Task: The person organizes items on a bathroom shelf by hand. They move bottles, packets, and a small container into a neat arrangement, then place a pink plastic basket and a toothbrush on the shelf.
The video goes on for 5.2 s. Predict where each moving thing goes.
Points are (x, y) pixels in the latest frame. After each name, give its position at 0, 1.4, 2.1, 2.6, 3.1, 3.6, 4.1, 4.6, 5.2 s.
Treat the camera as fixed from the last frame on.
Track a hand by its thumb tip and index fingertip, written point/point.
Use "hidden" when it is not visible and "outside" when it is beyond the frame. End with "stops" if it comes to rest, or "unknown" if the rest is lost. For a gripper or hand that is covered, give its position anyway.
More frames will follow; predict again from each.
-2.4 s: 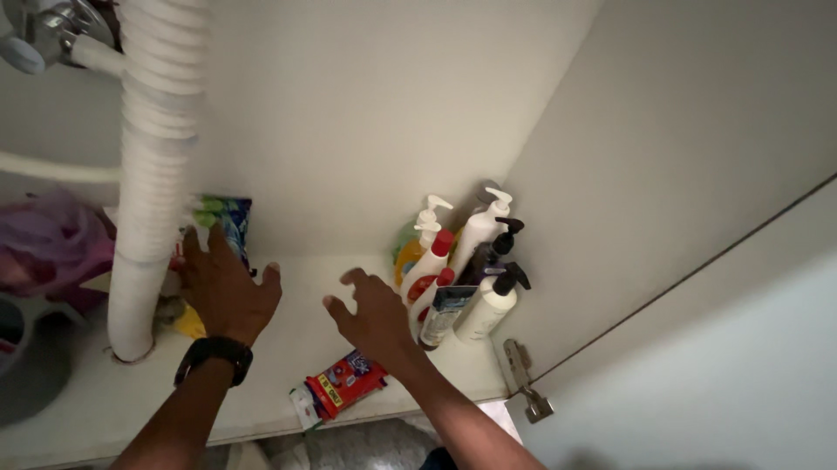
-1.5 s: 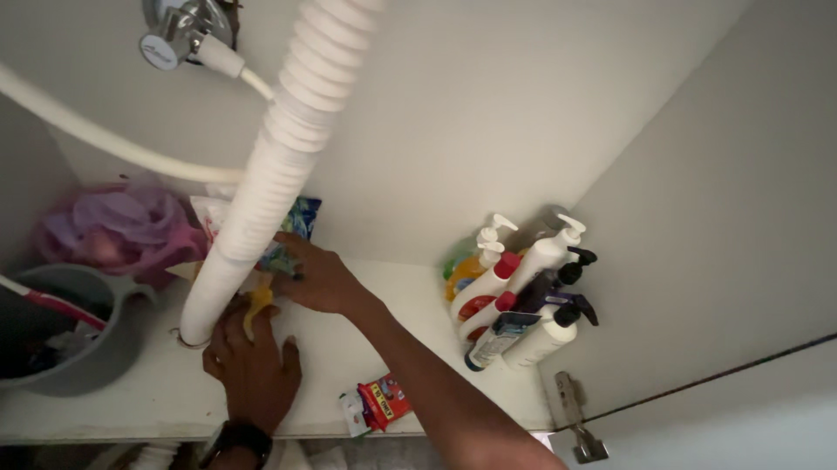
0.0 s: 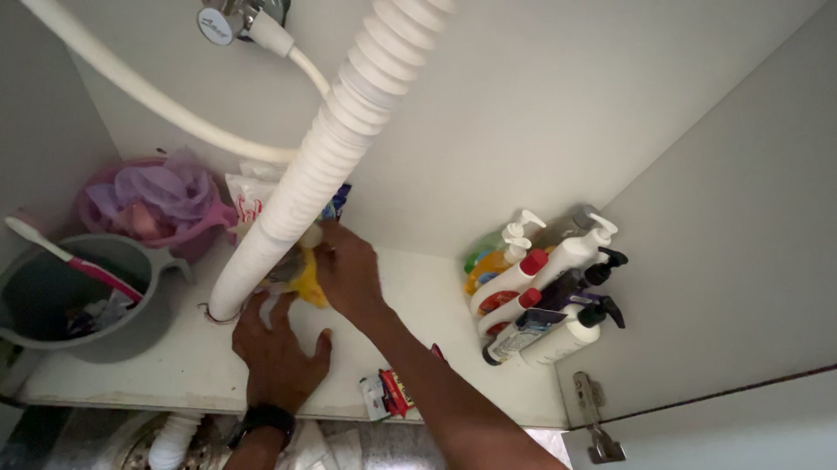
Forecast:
yellow steel scrubber pack: (296, 272) (245, 377) (216, 377) (215, 381) (220, 380) (221, 373) (196, 373) stops
small container with red lid: hidden (249, 265) (249, 265) (249, 265) (239, 250) (298, 319) (309, 362) (321, 373) (321, 373)
Sabena powder packet: hidden (252, 171) (252, 171) (252, 171) (252, 171) (252, 171) (252, 171) (252, 171) (275, 186)
left hand: (326, 334)/(288, 291) (228, 345)/(224, 323) (280, 361)/(254, 332) (278, 359)/(250, 329) (277, 359)/(250, 327) (254, 355)/(245, 321) (248, 338)/(250, 334) (312, 342)/(301, 318) (338, 375)/(323, 342)
right hand: (322, 245)/(311, 227) (338, 338)/(345, 316) (268, 310)/(245, 269) (260, 317)/(246, 291) (248, 283)/(260, 263) (289, 340)/(302, 303) (315, 386)/(315, 350) (308, 241)/(358, 190) (320, 219)/(326, 210)

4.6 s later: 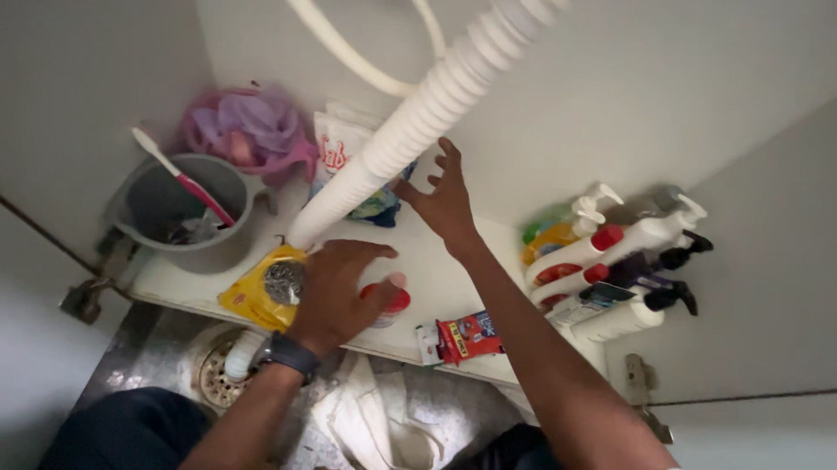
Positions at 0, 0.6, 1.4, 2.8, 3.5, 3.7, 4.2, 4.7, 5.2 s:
Sabena powder packet: (351, 115) (363, 131) (462, 211) (491, 199) (502, 195) (501, 193) (500, 194) (508, 193) (508, 193)
left hand: (400, 281)/(389, 258) (418, 316)/(403, 284) (433, 298)/(419, 267) (458, 236)/(449, 229) (472, 244)/(475, 225) (480, 243)/(486, 221) (471, 262)/(489, 214) (434, 219)/(438, 171) (412, 206)/(398, 171)
right hand: (393, 188)/(444, 143) (401, 169)/(407, 161) (503, 199)/(507, 198) (444, 251)/(449, 233) (498, 221)/(504, 212) (494, 233)/(496, 227) (486, 244)/(487, 222) (442, 207)/(459, 166) (416, 185)/(421, 148)

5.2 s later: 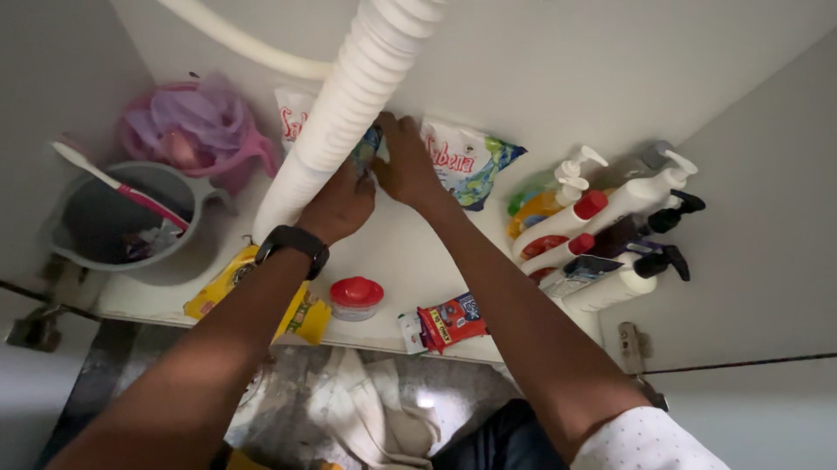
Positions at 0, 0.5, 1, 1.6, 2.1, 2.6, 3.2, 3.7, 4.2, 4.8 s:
Sabena powder packet: (327, 141) (330, 147) (343, 167) (411, 197) (425, 210) (458, 210) (461, 194) (450, 203) (447, 190) (451, 186)
left hand: (372, 181)/(354, 144) (369, 187)/(345, 150) (365, 201)/(342, 150) (391, 209)/(376, 178) (408, 212)/(394, 187) (451, 258)/(445, 217) (470, 235)/(466, 213) (458, 230)/(445, 207) (449, 208)/(424, 174) (444, 208)/(422, 160)
right hand: (376, 158)/(375, 115) (387, 134)/(382, 127) (381, 146)/(379, 131) (464, 192)/(475, 183) (431, 251)/(448, 214) (468, 251)/(475, 227) (495, 237)/(501, 217) (478, 244)/(494, 207) (479, 223)/(507, 191) (480, 221)/(497, 192)

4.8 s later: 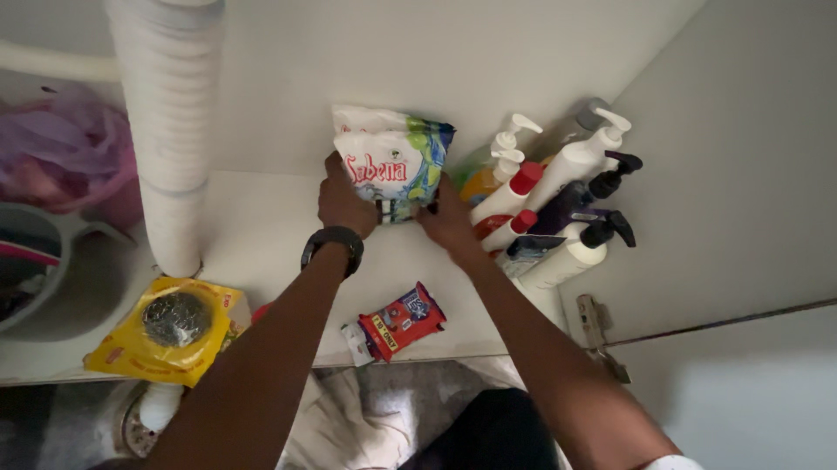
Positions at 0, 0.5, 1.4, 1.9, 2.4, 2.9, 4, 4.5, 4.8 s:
red soap bar packet: (400, 321) (400, 321) (400, 321) (400, 321) (400, 321) (400, 321) (392, 322) (424, 299) (402, 327)
red soap bar packet: hidden hidden hidden hidden hidden hidden hidden (430, 358) (439, 333)
left hand: (371, 201)/(337, 152) (393, 201)/(379, 172) (365, 196)/(399, 145) (375, 234)/(385, 222) (382, 234)/(389, 226) (382, 221)/(389, 214) (372, 345)/(374, 309) (390, 325)/(395, 306) (396, 333)/(417, 329)
right hand: (415, 209)/(428, 175) (407, 215)/(427, 185) (414, 205)/(416, 153) (410, 225)/(403, 222) (408, 223)/(401, 224) (406, 221)/(402, 216) (398, 368)/(393, 326) (402, 336)/(413, 337) (424, 351)/(434, 330)

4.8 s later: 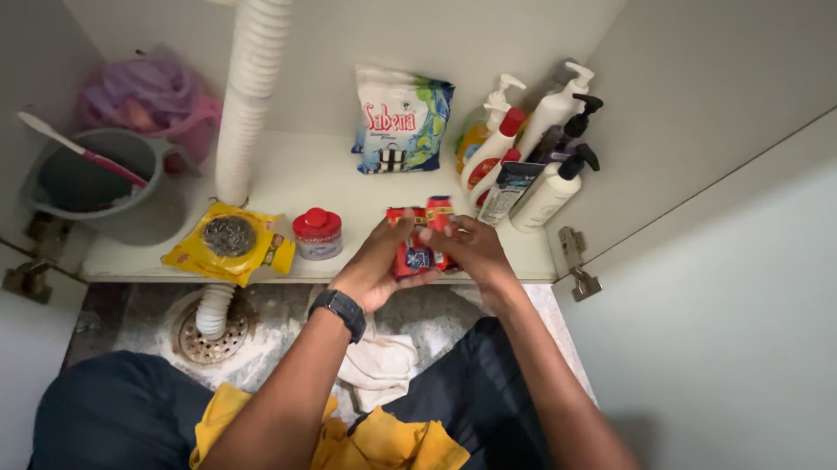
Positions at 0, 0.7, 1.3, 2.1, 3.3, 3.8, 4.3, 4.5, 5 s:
red soap bar packet: (411, 243) (390, 194) (373, 219) (400, 215) (386, 168) (388, 174) (392, 168) (385, 171) (379, 175)
red soap bar packet: (441, 225) (457, 238) (440, 240) (421, 242) (428, 196) (429, 193) (427, 192) (426, 197) (433, 198)
left hand: (407, 211)/(423, 220) (407, 201)/(398, 202) (373, 189)/(364, 208) (372, 176)/(403, 189) (393, 179)/(375, 148) (379, 174)/(366, 160) (390, 168)/(379, 162) (399, 192)/(390, 167) (409, 226)/(410, 190)
right hand: (429, 232)/(437, 228) (445, 233)/(454, 201) (431, 243)/(435, 201) (436, 199)/(416, 208) (424, 213)/(444, 206) (427, 209)/(447, 197) (420, 206)/(452, 181) (422, 214)/(444, 194) (402, 243)/(425, 205)

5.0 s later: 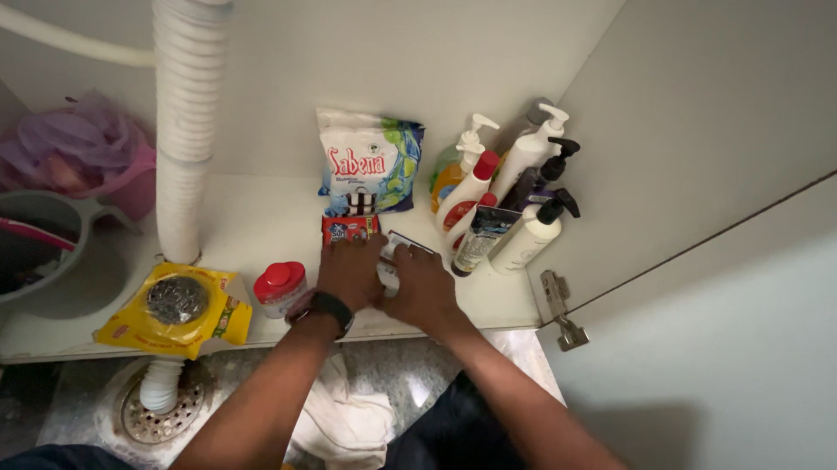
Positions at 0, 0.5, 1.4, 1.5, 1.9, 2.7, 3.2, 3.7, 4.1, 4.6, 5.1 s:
red soap bar packet: (407, 251) (419, 259) (410, 240) (401, 241) (397, 251) (380, 230) (382, 219) stops
left hand: (382, 281)/(383, 242) (401, 262)/(417, 245) (406, 265)/(411, 227) (390, 258)/(399, 232) (345, 256)/(349, 214) (370, 249)/(362, 206) (364, 238)/(354, 211) (364, 233)/(358, 215) (362, 233)/(357, 217) (365, 234)/(356, 219) (334, 228)/(334, 216)
right hand: (374, 301)/(399, 258) (340, 325)/(353, 296) (402, 266)/(432, 220) (395, 265)/(413, 223) (391, 279)/(410, 240) (382, 254)/(379, 214) (380, 242)/(401, 202) (384, 233)/(401, 207) (389, 236)/(406, 223) (393, 235)/(410, 221) (339, 290)/(353, 254)

